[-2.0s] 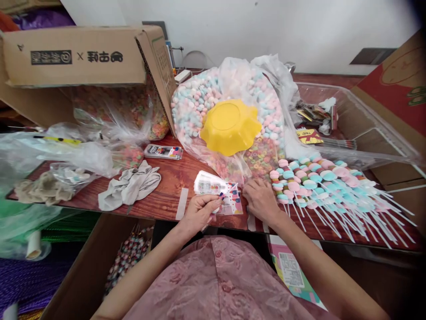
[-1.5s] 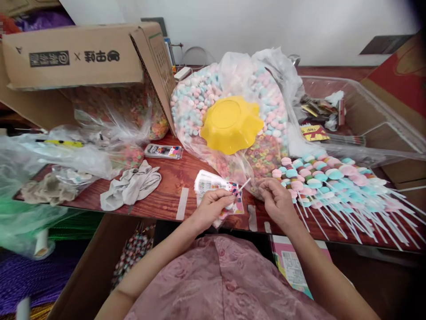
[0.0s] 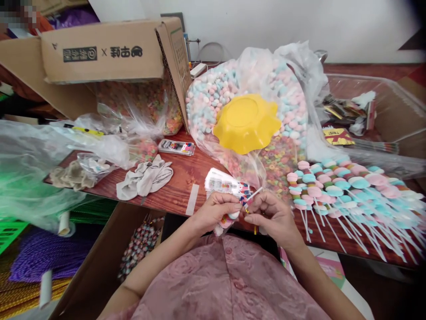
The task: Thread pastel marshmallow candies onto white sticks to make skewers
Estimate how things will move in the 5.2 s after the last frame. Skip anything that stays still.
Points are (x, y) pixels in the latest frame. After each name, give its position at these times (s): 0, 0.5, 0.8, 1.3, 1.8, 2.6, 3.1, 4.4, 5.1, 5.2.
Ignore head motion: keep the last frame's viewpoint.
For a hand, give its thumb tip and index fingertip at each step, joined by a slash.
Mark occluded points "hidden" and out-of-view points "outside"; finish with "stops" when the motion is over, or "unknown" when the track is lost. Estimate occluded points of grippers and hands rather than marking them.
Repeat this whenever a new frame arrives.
wrapped marshmallow skewer: (228, 220) (229, 214) (232, 214) (231, 211) (239, 212) (226, 248) (235, 238) (86, 293) hidden hidden
gold twist tie: (250, 215) (246, 208) (243, 205) (242, 202) (244, 215) (248, 242) (244, 245) hidden hidden hidden
left hand: (245, 206)/(239, 215) (242, 200)/(237, 208) (246, 198)/(244, 204) (243, 201)/(240, 208) (246, 211)/(242, 219) (242, 269)/(240, 257) (230, 244)/(222, 235) (174, 230)/(180, 226) (233, 206)/(236, 205) (232, 203)/(236, 203)
right hand: (246, 217)/(257, 212) (250, 216)/(249, 214) (253, 211)/(245, 205) (244, 205)/(248, 203) (243, 213)/(245, 218) (256, 263)/(243, 260) (254, 248)/(248, 249) (236, 224)/(227, 224) (302, 211)/(292, 200) (312, 209)/(303, 200)

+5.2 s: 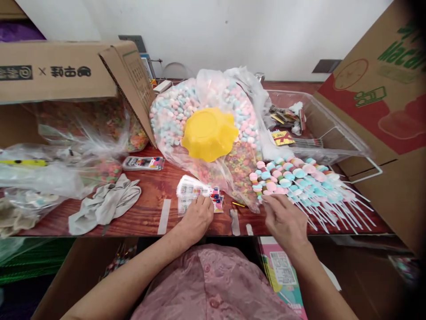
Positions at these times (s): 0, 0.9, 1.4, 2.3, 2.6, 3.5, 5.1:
pastel marshmallow skewer: hidden hidden (228, 200) (228, 204) (225, 202) (219, 209) (210, 210)
clear printed candy wrapper: (203, 204) (203, 203) (201, 203) (203, 205) (204, 206) (207, 211) (210, 212)
left hand: (204, 212)/(208, 211) (202, 204)/(200, 209) (200, 205)/(199, 208) (198, 206)/(196, 209) (197, 207)/(197, 213) (204, 215)/(202, 217) (210, 199)/(210, 216)

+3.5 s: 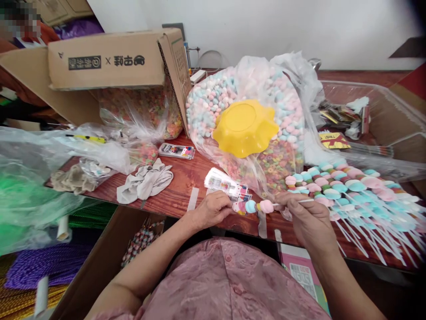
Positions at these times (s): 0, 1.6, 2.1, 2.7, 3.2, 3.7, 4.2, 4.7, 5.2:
pastel marshmallow skewer: (252, 207) (243, 207) (239, 210) (234, 213) (224, 252) (221, 246) (230, 208) (223, 204) (222, 205)
clear printed candy wrapper: (236, 207) (242, 208) (239, 211) (235, 213) (219, 253) (216, 248) (229, 209) (221, 206) (220, 208)
left hand: (233, 210)/(230, 211) (246, 196)/(241, 212) (245, 195)/(239, 179) (241, 218)/(241, 221) (254, 250)/(239, 254) (246, 240)/(233, 244) (236, 209)/(233, 219) (236, 196)/(231, 204) (235, 195)/(232, 201)
right hand: (289, 200)/(284, 202) (247, 195)/(244, 197) unknown

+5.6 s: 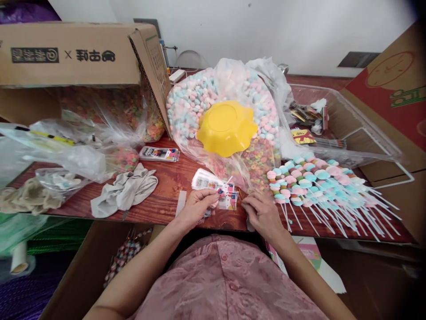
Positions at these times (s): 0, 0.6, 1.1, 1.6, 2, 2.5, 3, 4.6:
pastel marshmallow skewer: (210, 208) (214, 209) (216, 217) (221, 209) (227, 209) (209, 235) (209, 244) hidden
clear printed candy wrapper: (209, 210) (213, 211) (215, 219) (221, 210) (227, 209) (205, 234) (205, 241) hidden
gold twist tie: (253, 191) (252, 191) (219, 199) (231, 202) (229, 211) (227, 223) hidden hidden
left hand: (222, 195)/(220, 201) (226, 199)/(222, 208) (227, 207)/(226, 214) (230, 199)/(226, 211) (233, 204)/(233, 216) (234, 243)/(226, 242) (228, 265)/(220, 254) (149, 240)/(151, 228)
right hand: (246, 202)/(241, 205) (254, 199)/(249, 200) (231, 207)/(219, 202) (235, 205)/(237, 205) (232, 210)/(234, 211) (242, 239)/(229, 242) (229, 245)/(229, 248) (206, 219)/(203, 226)

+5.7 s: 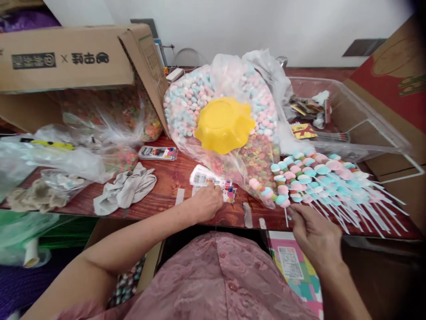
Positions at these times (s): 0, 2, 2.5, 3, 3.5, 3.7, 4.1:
pastel marshmallow skewer: (268, 193) (291, 200) (240, 198) (235, 196) (228, 206) (227, 208) (227, 204)
clear printed candy wrapper: (220, 194) (218, 192) (212, 194) (213, 194) (215, 208) stops
left hand: (215, 203)/(216, 201) (211, 192)/(212, 195) (212, 195)/(213, 198) (212, 196)/(212, 198) (224, 219)/(223, 212) (218, 212)/(216, 207) (221, 216)/(216, 207)
right hand: (293, 211)/(289, 207) (325, 215)/(319, 211) (263, 197)/(258, 199) (257, 200)/(251, 203) (258, 208)/(247, 210) (252, 210)/(246, 216) (255, 207)/(249, 211)

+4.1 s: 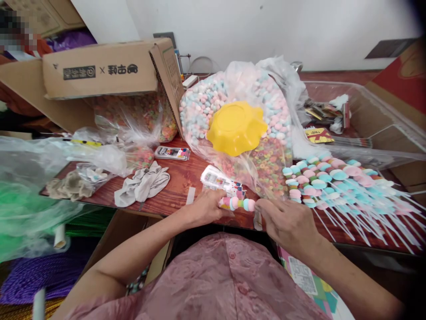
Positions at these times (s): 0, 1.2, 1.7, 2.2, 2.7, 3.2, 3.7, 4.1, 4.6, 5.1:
pastel marshmallow skewer: (238, 204) (231, 212) (232, 220) (230, 208) (235, 219) (237, 216) (232, 218) (243, 206) (241, 180) (232, 186)
clear printed candy wrapper: (224, 204) (220, 216) (226, 220) (218, 213) (223, 225) (226, 220) (224, 218) (197, 207) (223, 165) (216, 174)
left hand: (232, 215)/(226, 207) (239, 243)/(225, 227) (240, 243)/(229, 227) (230, 236)/(229, 219) (226, 262)/(221, 239) (230, 242)/(240, 210) (221, 222)/(233, 202) (229, 207)/(251, 190) (237, 199)/(232, 186) (213, 153)/(216, 172)
right hand: (267, 207)/(260, 211) (253, 207)/(247, 209) (251, 218)/(251, 227) (259, 204)/(252, 207) (255, 218)/(250, 216) (260, 210)/(256, 217) (254, 217)/(249, 221) (253, 203)/(247, 206) (259, 194)/(254, 195) (254, 199)/(249, 195)

